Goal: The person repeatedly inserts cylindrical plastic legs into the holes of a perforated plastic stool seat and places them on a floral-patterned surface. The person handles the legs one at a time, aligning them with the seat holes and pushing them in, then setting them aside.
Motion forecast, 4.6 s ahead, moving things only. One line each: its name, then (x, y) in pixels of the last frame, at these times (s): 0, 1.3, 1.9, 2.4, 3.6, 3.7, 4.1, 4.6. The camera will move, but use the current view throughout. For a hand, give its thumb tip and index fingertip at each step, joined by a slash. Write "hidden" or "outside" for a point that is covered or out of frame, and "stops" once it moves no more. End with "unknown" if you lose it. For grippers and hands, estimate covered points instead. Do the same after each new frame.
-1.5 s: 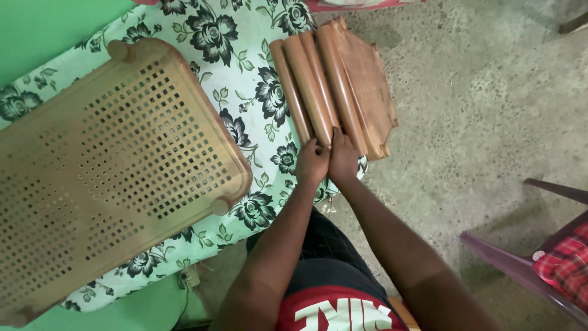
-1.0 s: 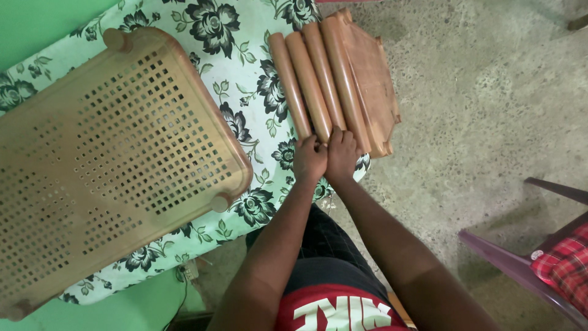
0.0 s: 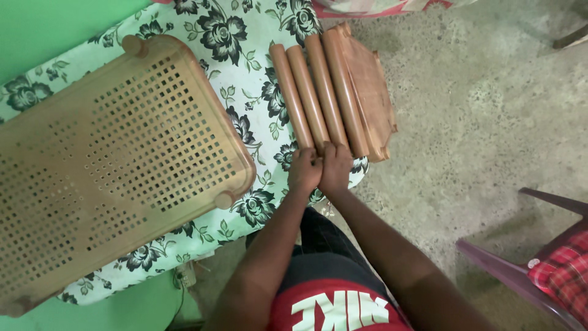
left hand: (320, 159)/(314, 153) (409, 176)/(364, 78) outside outside (321, 155)/(310, 140) (321, 155)/(310, 140) (322, 154)/(313, 139) (318, 146)/(304, 140)
right hand: (319, 159)/(327, 141) (313, 169)/(324, 150) (319, 176)/(333, 155) (315, 175)/(328, 157) (322, 154)/(329, 139) (323, 155)/(328, 139) (321, 154)/(328, 138) (316, 153)/(326, 135)

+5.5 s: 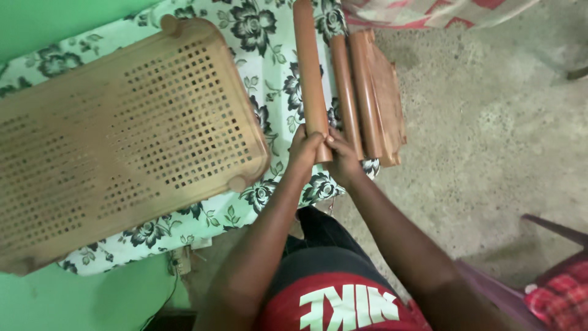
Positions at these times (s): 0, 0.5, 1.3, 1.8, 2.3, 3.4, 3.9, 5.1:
brown cylindrical plastic leg: (311, 81) (270, 91) (113, 124) (39, 140) outside outside outside outside
left hand: (321, 135)/(321, 125) (286, 157)/(284, 143) (123, 187)/(148, 173) (56, 204)/(94, 184) (21, 216)/(64, 192) outside outside outside
right hand: (328, 137)/(318, 124) (294, 159)/(281, 137) (143, 199)/(141, 167) (74, 220)/(78, 184) (35, 224)/(44, 193) outside outside outside

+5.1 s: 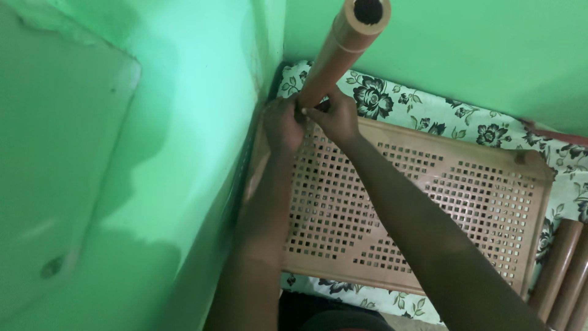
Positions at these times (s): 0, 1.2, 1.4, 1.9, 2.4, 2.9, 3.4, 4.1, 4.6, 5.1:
brown cylindrical plastic leg: (334, 61) (327, 82) (326, 81) (325, 81) (323, 85) (324, 85) (319, 77) (303, 81) stops
left hand: (302, 112)/(298, 97) (295, 111)/(292, 97) (294, 110)/(291, 96) (301, 112)/(293, 98) (298, 112)/(293, 96) (295, 113)/(292, 101) (297, 122)/(290, 100) (340, 181)/(336, 166) (429, 241)/(429, 214) outside/(567, 310)
right hand: (307, 112)/(316, 92) (300, 113)/(308, 101) (299, 112)/(308, 101) (296, 110)/(300, 80) (292, 105)/(298, 89) (292, 101)/(299, 91) (296, 115)/(306, 95) (339, 185)/(352, 161) (443, 248)/(434, 218) outside

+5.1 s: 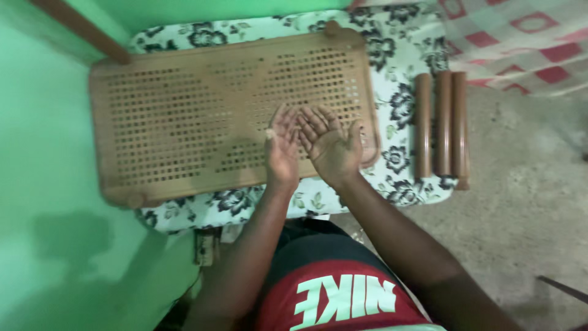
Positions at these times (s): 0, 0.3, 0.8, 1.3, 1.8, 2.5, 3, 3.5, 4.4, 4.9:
brown cylindrical plastic leg: (424, 126) (424, 126) (424, 126) (424, 126) (424, 126) (420, 124) (422, 121) (444, 117) (409, 103) (387, 105)
left hand: (267, 131)/(284, 104) (326, 144)/(344, 118) (374, 153)/(395, 140) (445, 158)/(449, 150) (458, 156)/(458, 155) (455, 162)/(441, 150) (451, 161)/(441, 158) (467, 166)/(452, 151) (404, 156)/(393, 131) (368, 141)/(362, 116)
right hand: (363, 121)/(320, 107) (425, 145)/(378, 126) (463, 181)/(423, 154) (508, 181)/(475, 159) (502, 170)/(481, 157) (462, 158)/(458, 149) (456, 154)/(451, 149) (464, 159)/(458, 144) (394, 158)/(395, 133) (356, 144)/(361, 122)

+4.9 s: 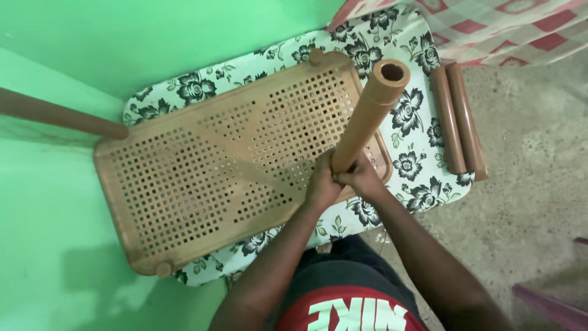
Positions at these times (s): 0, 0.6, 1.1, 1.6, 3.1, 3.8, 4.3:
brown cylindrical plastic leg: (365, 120) (347, 74) (357, 18) outside outside (334, 14) (331, 15)
left hand: (348, 174)/(336, 148) (329, 111)/(322, 88) (322, 53)/(312, 30) (306, 29)/(301, 20) (307, 41)/(303, 27) (308, 39)/(304, 23) (306, 54)/(299, 31)
right hand: (337, 179)/(337, 153) (324, 116)/(326, 97) (319, 49)/(322, 27) (311, 17)/outside (310, 24)/(307, 6) (313, 35)/(311, 23) (315, 37)/(313, 26)

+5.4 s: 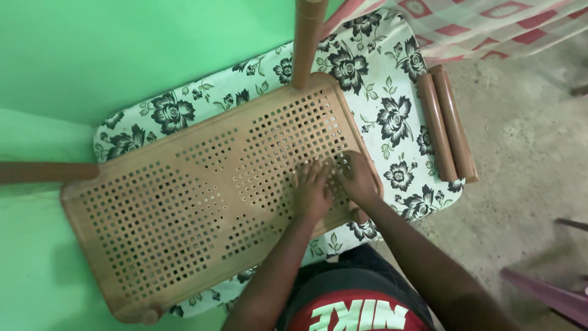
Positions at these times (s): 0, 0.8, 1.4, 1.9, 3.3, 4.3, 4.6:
brown cylindrical plastic leg: (436, 128) (436, 128) (436, 128) (436, 128) (452, 113) (439, 139) (466, 156)
left hand: (328, 186)/(326, 162) (420, 208)/(422, 179) (489, 200)/(490, 175) (485, 177)/(464, 164) (502, 184)/(483, 165) (376, 214)/(371, 196) (381, 224)/(379, 206)
right hand: (336, 172)/(343, 154) (418, 197)/(423, 176) (480, 188)/(490, 171) (495, 173)/(507, 159) (509, 158)/(496, 150) (415, 202)/(416, 177) (431, 206)/(437, 183)

